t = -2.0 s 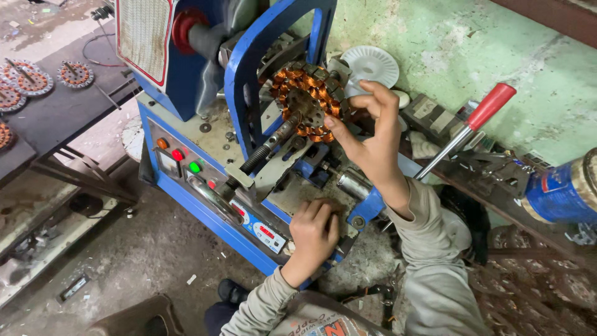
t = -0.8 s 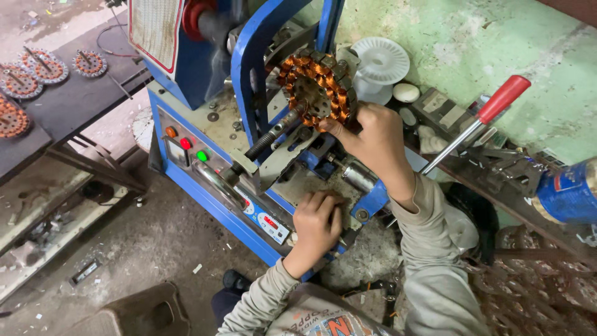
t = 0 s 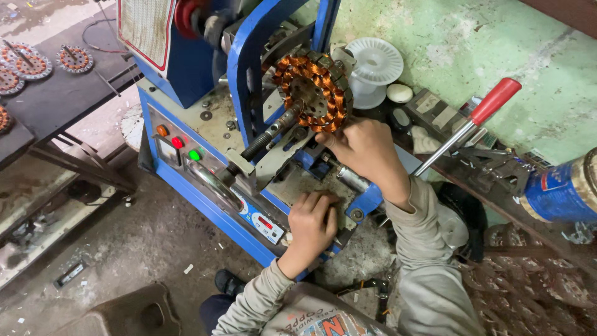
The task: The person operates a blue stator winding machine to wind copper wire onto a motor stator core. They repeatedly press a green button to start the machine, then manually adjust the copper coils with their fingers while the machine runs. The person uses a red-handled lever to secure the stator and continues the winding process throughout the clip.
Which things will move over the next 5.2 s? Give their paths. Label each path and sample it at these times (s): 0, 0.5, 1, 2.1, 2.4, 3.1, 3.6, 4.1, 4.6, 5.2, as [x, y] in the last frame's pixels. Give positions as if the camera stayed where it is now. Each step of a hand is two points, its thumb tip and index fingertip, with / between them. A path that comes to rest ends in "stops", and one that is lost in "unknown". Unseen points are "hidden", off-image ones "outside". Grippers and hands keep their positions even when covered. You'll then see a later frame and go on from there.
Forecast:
left hand: [332, 208]/[335, 200] [330, 210]/[333, 203] [331, 209]/[332, 203] [326, 233]/[330, 226] stops
right hand: [316, 138]/[340, 141] [316, 133]/[337, 140] [314, 136]/[331, 134] [328, 167]/[324, 142] [331, 165]/[325, 146] [331, 160]/[326, 150] [332, 160]/[343, 150] [335, 164]/[341, 154] [334, 166]/[341, 157] [336, 173]/[339, 164]

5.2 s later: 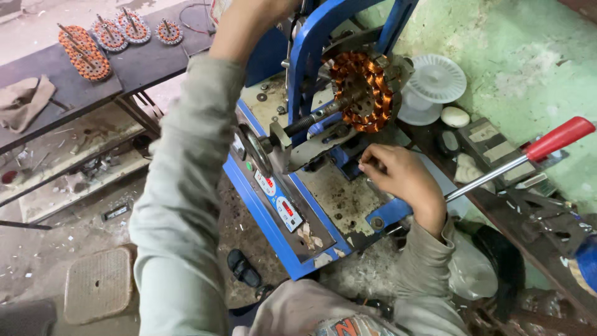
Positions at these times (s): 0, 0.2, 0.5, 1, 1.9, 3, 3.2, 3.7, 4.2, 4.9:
red-handled metal lever: [519, 161] [519, 161] [519, 161] [516, 162] [402, 271] [493, 196] [492, 191] [505, 181] [508, 173] [510, 165]
metal rotating winding arm: [290, 17] [295, 3] outside stops
right hand: [362, 169]/[367, 162] [361, 165]/[367, 157] [365, 160]/[371, 153] outside [349, 303]/[363, 286] [565, 136]/[543, 159] [566, 127]/[551, 153] [584, 106]/[570, 133] [582, 99]/[575, 120] [369, 61]/[362, 37]

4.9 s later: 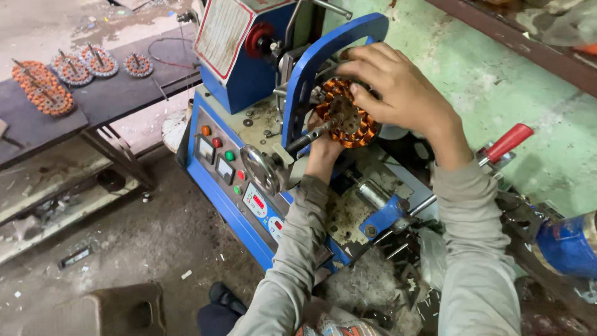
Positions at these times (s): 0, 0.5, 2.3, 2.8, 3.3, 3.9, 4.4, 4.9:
left hand: [319, 104]/[337, 90] [323, 103]/[336, 93] [357, 228]/[356, 220] [353, 228]/[348, 227] [351, 240]/[353, 233] [348, 244]/[351, 233] [348, 243]/[349, 237] [345, 233]/[333, 237]
right hand: [359, 88]/[352, 69] [334, 94]/[317, 85] [342, 92]/[342, 80] [384, 91]/[386, 79] [381, 184]/[385, 186] [384, 180]/[386, 185] [387, 182]/[389, 187] [392, 190]/[393, 191]

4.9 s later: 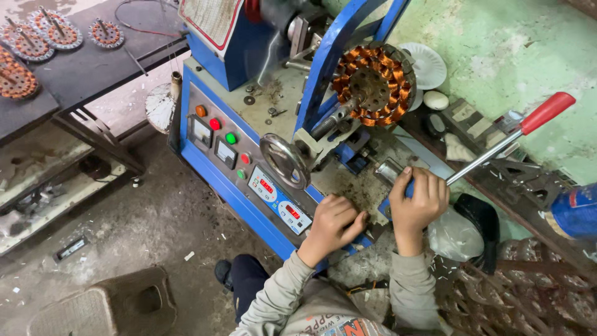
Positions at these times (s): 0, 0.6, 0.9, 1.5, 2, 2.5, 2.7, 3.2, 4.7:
copper-wound stator: [373, 84] [376, 83] [381, 89] [383, 92] [375, 85] [381, 87] [386, 85] [382, 79] [386, 88]
right hand: [412, 167]/[412, 168] [398, 114]/[418, 100] [385, 123]/[409, 106] [404, 117]/[415, 95] [415, 79]/[415, 69] [413, 98]/[436, 69] [394, 113]/[400, 88] [376, 133]/[382, 106] [383, 122]/[393, 117]

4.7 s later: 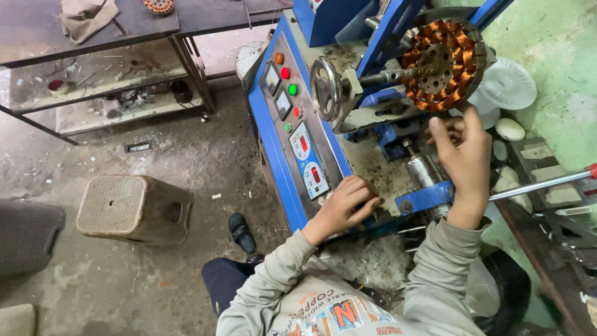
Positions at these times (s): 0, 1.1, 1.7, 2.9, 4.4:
right hand: [432, 120]/[445, 121] [446, 127]/[495, 107] [439, 125]/[490, 102] [434, 123]/[439, 124] [429, 123]/[434, 123]

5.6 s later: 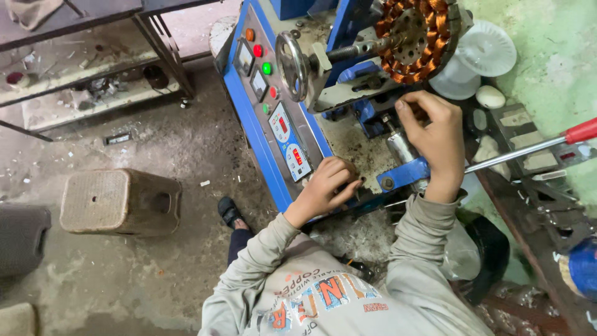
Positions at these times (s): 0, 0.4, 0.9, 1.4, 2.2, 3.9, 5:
red-handled metal lever: [552, 142] [552, 142] [552, 142] [552, 142] [552, 142] [552, 142] [561, 125]
left hand: [360, 185]/[352, 180] [359, 188]/[349, 183] [361, 190]/[351, 185] [361, 189]/[347, 183] [356, 189]/[348, 182] outside outside/[371, 6]
right hand: [399, 103]/[405, 100] [400, 106]/[408, 105] [413, 116]/[415, 111] [411, 111]/[416, 110] [417, 106]/[421, 106] [441, 108]/[438, 118] [555, 134]/[549, 138]

